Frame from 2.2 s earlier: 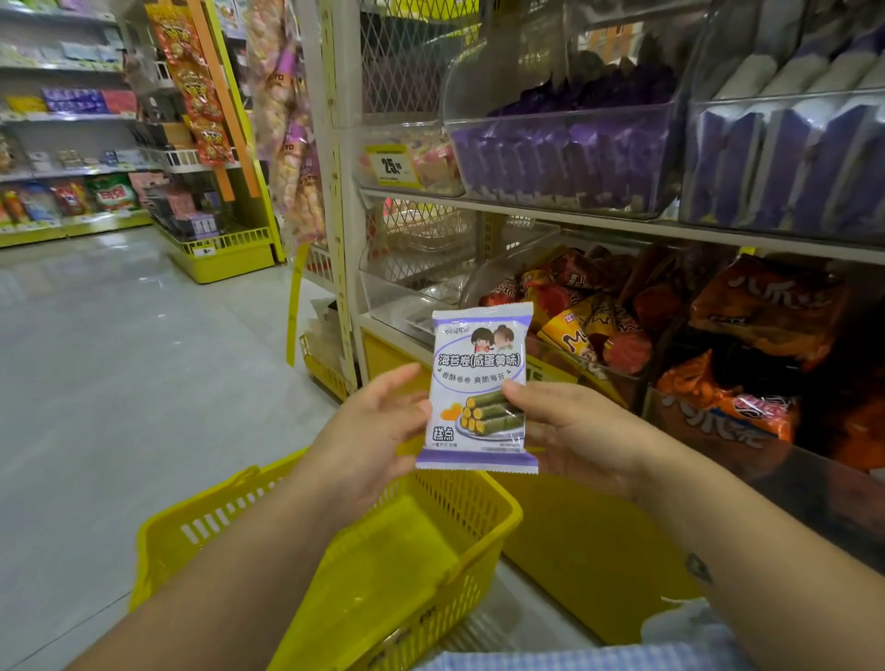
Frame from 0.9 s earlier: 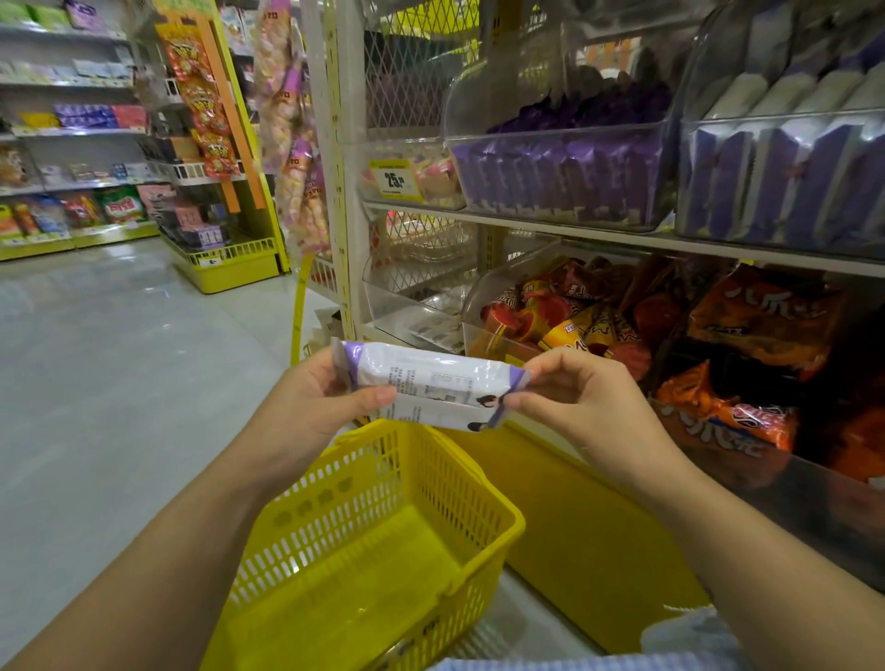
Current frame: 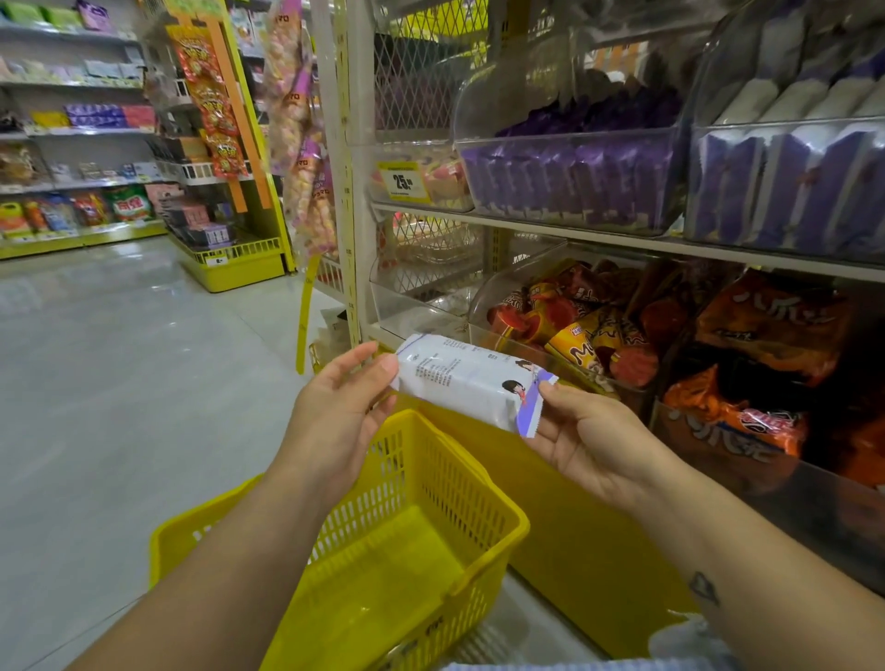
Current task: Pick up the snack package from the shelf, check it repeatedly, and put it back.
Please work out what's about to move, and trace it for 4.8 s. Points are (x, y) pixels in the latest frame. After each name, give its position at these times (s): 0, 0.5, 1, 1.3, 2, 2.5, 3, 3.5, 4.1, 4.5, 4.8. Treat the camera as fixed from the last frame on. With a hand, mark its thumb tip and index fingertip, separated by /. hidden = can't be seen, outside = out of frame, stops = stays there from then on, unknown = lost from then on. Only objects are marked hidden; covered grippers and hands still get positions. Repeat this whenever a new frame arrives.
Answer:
white and purple seaweed roll snack packet: (470, 383) (467, 375) (468, 398) (478, 400) (462, 404) (475, 378) (570, 239) outside outside outside outside
left hand: (390, 359)/(376, 340) (414, 341)/(398, 317) (440, 378)/(432, 352) (481, 433)/(441, 356) (440, 407)/(434, 365) (465, 383)/(475, 332) (538, 275)/(491, 200) outside outside outside outside
right hand: (532, 385)/(510, 382) (538, 391)/(504, 394) (474, 405)/(465, 398) (482, 410)/(478, 407) (469, 432)/(464, 416) (488, 405)/(475, 372) (597, 246)/(575, 226) (813, 4)/(798, 33) outside/(771, 9) (845, 32)/(814, 32) (857, 30)/(825, 29)

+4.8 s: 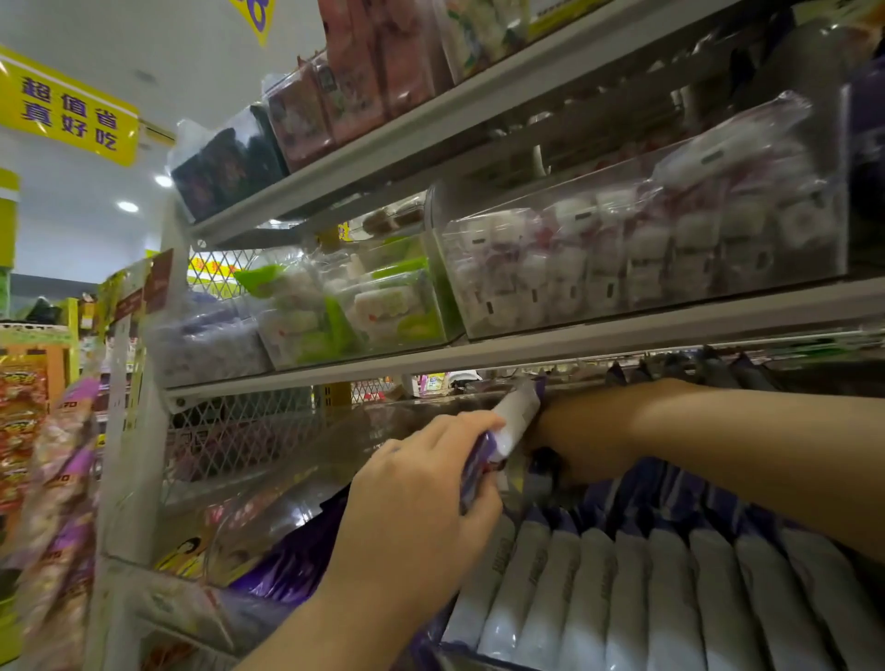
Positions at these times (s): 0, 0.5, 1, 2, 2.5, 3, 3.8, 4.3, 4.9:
white and purple seaweed roll snack packet: (503, 432) (510, 412) (521, 426) (534, 462) (572, 466) (605, 469) (604, 473) stops
white and purple seaweed roll snack packet: hidden hidden hidden hidden (529, 467) (532, 468) (552, 471) (556, 471) (507, 460)
left hand: (487, 479)/(503, 424) (517, 408)/(512, 372) (522, 434)/(508, 395) (501, 487)/(514, 464) (508, 481)/(512, 459) (496, 457)/(513, 444) (550, 483)/(568, 485) (546, 470)/(553, 476) (449, 402)/(466, 413)
right hand: (552, 480)/(535, 461) (554, 485)/(546, 468) (555, 486)/(542, 463) (557, 480)/(551, 462) (581, 472)/(584, 453) (599, 481)/(565, 432) (606, 490)/(577, 447) (607, 485)/(576, 446) (603, 492)/(569, 442)

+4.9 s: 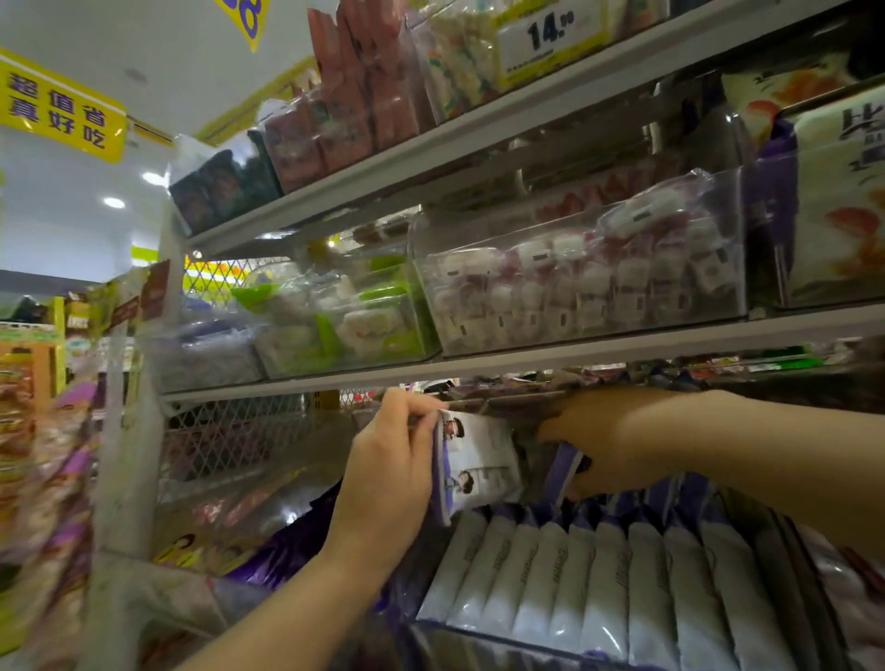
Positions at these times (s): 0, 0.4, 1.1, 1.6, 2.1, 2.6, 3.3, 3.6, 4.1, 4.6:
white and purple seaweed roll snack packet: (474, 462) (344, 568) outside outside outside outside outside outside outside outside
left hand: (428, 412)/(440, 422) (225, 494)/(220, 524) outside outside outside outside outside outside outside outside
right hand: (558, 490)/(533, 446) (386, 549)/(385, 537) outside outside outside outside outside outside outside outside

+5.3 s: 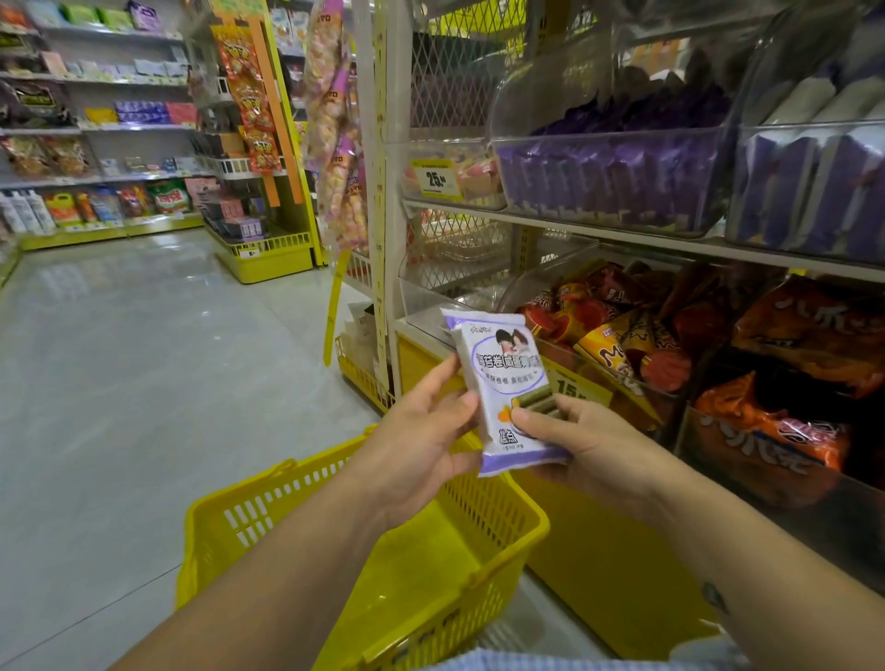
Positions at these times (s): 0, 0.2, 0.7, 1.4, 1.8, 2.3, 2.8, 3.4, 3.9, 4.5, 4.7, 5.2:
white and purple seaweed roll snack packet: (506, 390) (492, 383) (446, 378) (469, 353) (482, 368) (718, 82) outside outside outside outside outside outside
left hand: (483, 393)/(480, 350) (484, 399)/(481, 361) (460, 366)/(450, 343) (472, 381)/(434, 305) (478, 383)/(476, 333) (662, 105)/(704, 92) (769, 30)/(788, 14) (881, 14)/outside outside outside outside (853, 51)/(884, 4)
right hand: (506, 420)/(496, 412) (501, 434)/(504, 396) (465, 457)/(465, 386) (506, 408)/(496, 360) (515, 408)/(502, 375) (712, 109)/outside outside outside outside outside outside outside

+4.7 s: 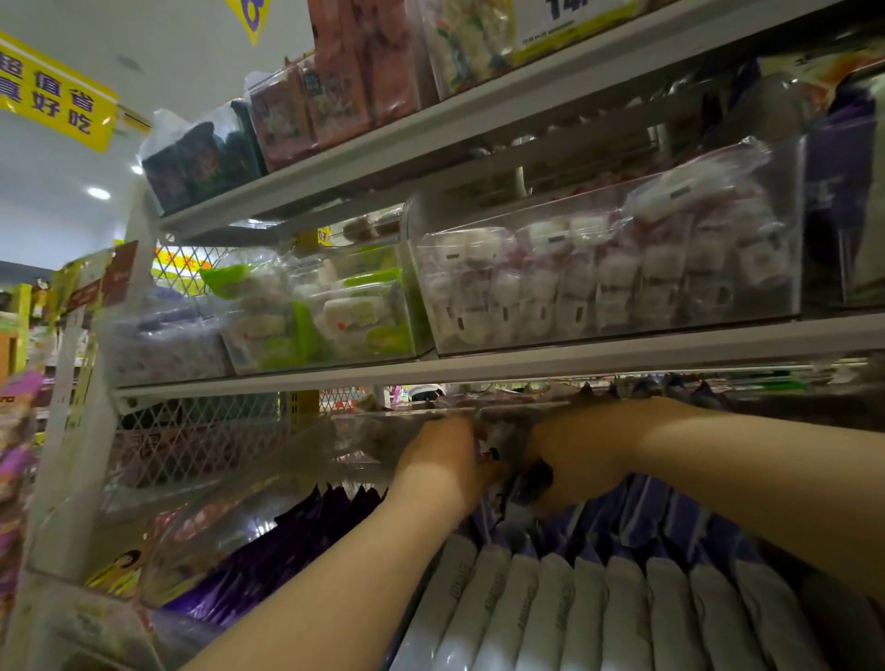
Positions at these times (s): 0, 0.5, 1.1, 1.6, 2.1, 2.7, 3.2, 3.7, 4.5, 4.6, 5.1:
white and purple seaweed roll snack packet: (492, 457) (515, 474) (566, 496) (555, 485) hidden hidden hidden hidden hidden hidden hidden
white and purple seaweed roll snack packet: hidden hidden (515, 480) (508, 479) (435, 550) outside outside outside outside outside outside
left hand: (496, 458)/(482, 432) (488, 493)/(496, 453) (519, 506)/(532, 449) (496, 483)/(519, 450) (429, 544)/(481, 561) outside outside outside outside outside outside
right hand: (521, 516)/(526, 484) (527, 511)/(537, 491) (569, 505)/(540, 462) (569, 432)/(535, 438) outside/(453, 655) outside outside outside unknown

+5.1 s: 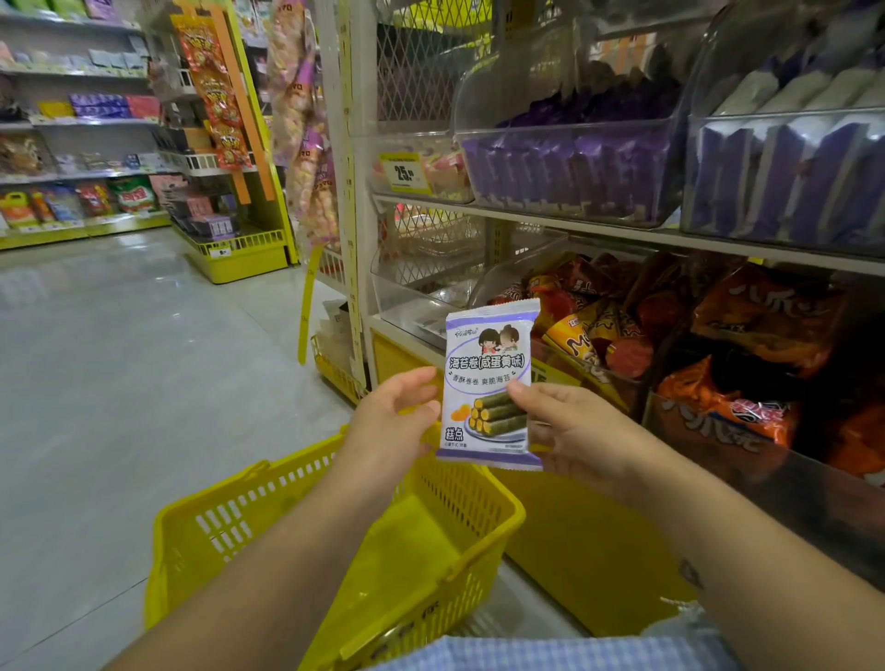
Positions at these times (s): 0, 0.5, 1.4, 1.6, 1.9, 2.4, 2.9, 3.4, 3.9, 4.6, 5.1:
white and purple seaweed roll snack packet: (489, 385) (474, 381) (458, 372) (456, 368) (440, 353) (455, 370) (472, 362) (461, 384) (451, 394) (660, 16) outside
left hand: (441, 395)/(442, 364) (472, 403)/(473, 365) (446, 380)/(449, 347) (435, 374)/(452, 345) (412, 360)/(433, 340) (428, 372)/(439, 359) (457, 381)/(464, 342) (456, 426)/(438, 352) (422, 367)/(442, 365) (629, 89)/outside outside
right hand: (501, 387)/(480, 403) (486, 390)/(458, 377) (476, 416)/(475, 354) (457, 423)/(467, 347) (465, 442)/(459, 349) (480, 416)/(474, 352) (482, 397)/(474, 367) (459, 432)/(461, 380) (457, 442)/(447, 381) (651, 125)/(652, 31) outside

